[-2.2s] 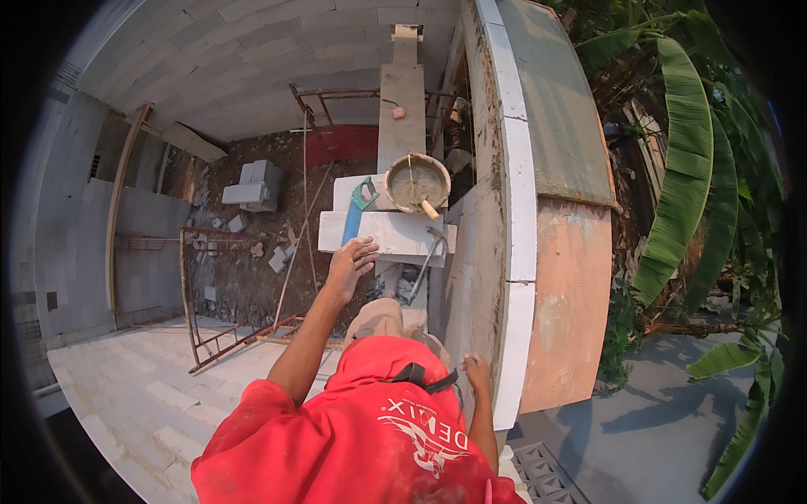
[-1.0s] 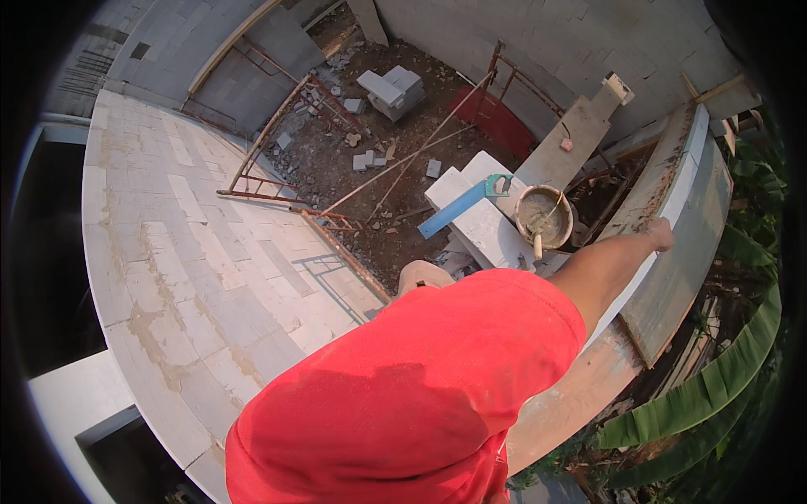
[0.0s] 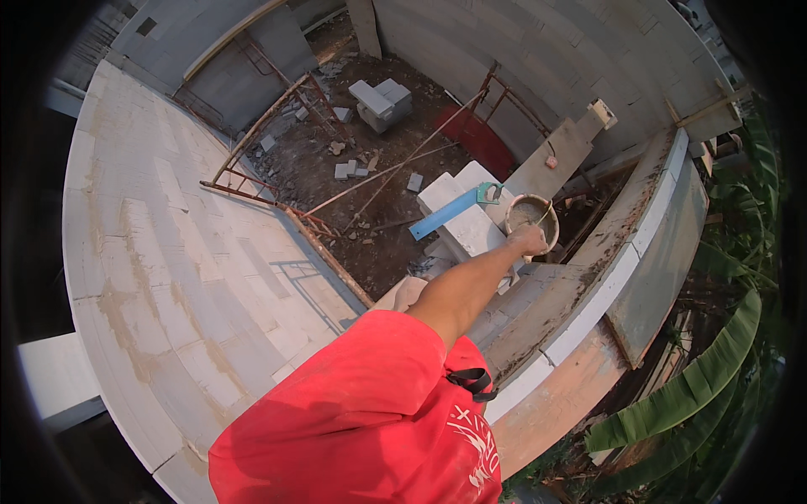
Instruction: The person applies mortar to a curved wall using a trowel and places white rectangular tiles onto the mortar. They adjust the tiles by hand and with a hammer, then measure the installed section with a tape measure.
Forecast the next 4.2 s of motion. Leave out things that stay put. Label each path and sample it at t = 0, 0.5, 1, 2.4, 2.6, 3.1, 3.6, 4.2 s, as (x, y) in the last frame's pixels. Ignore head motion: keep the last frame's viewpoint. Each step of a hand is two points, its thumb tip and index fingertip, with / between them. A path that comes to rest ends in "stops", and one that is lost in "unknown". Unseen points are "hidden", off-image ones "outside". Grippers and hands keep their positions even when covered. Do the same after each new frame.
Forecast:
left hand: (543, 250)/(540, 246) (337, 301)/(338, 303) (408, 221)/(407, 221) (430, 253)/(428, 253) (421, 247)/(419, 245) (423, 247)/(420, 243) (439, 257)/(435, 250) (437, 249)/(434, 244)
right hand: (610, 271)/(608, 268) (487, 378)/(482, 380) (450, 381)/(445, 383) (456, 400)/(450, 392) (453, 405)/(447, 392) (451, 408)/(449, 399) (440, 398)/(439, 395) (413, 379)/(408, 376)

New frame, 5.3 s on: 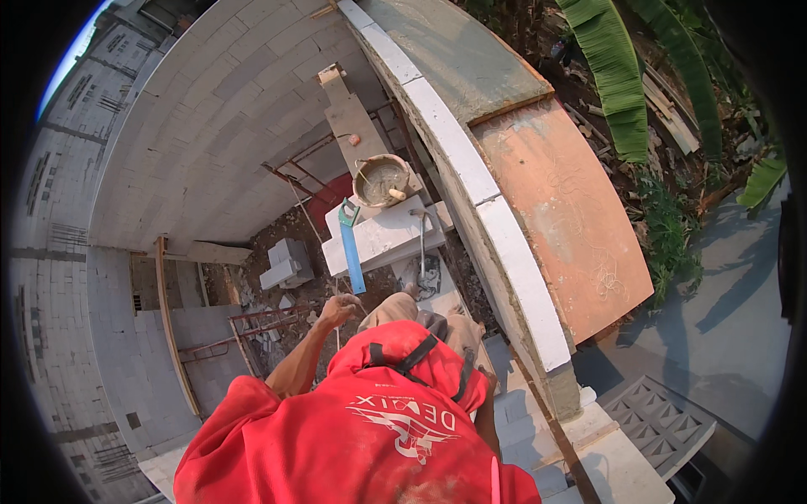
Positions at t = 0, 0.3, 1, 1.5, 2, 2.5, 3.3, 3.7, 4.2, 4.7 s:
left hand: (352, 307)/(358, 303) (352, 311)/(355, 305) (364, 333)/(366, 329) (352, 328)/(354, 327) (349, 321)/(352, 320) (291, 331)/(294, 331) (260, 265)/(261, 264) (246, 136)/(247, 137) (259, 161)/(260, 165) (301, 141)/(303, 143)
right hand: (476, 365)/(475, 373) (483, 353)/(482, 362) (500, 345)/(504, 349) (489, 289)/(490, 293) (481, 204)/(493, 195) (474, 188)/(495, 176) (457, 132)/(474, 126) (409, 71)/(425, 61) (414, 86)/(432, 78) (408, 76)/(422, 64)

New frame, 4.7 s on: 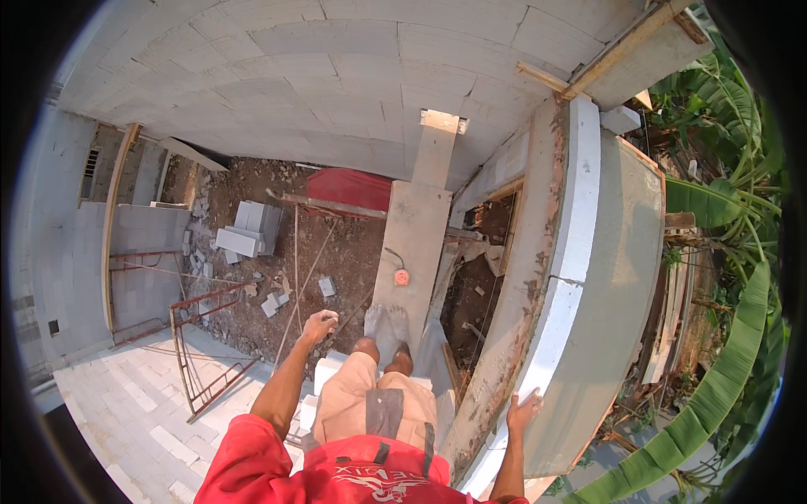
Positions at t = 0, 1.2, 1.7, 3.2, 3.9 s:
orange tape measure with yellow blade: (401, 277) (395, 320) (367, 338) (289, 442) (292, 382)
left hand: (335, 321)/(336, 318) (403, 323)/(401, 317) (347, 326)/(367, 320) outside (488, 466)/(492, 459)
right hand: (515, 396)/(540, 389) (518, 415)/(534, 409) (375, 352)/(386, 324) (316, 356)/(318, 363) (302, 403)/(311, 393)

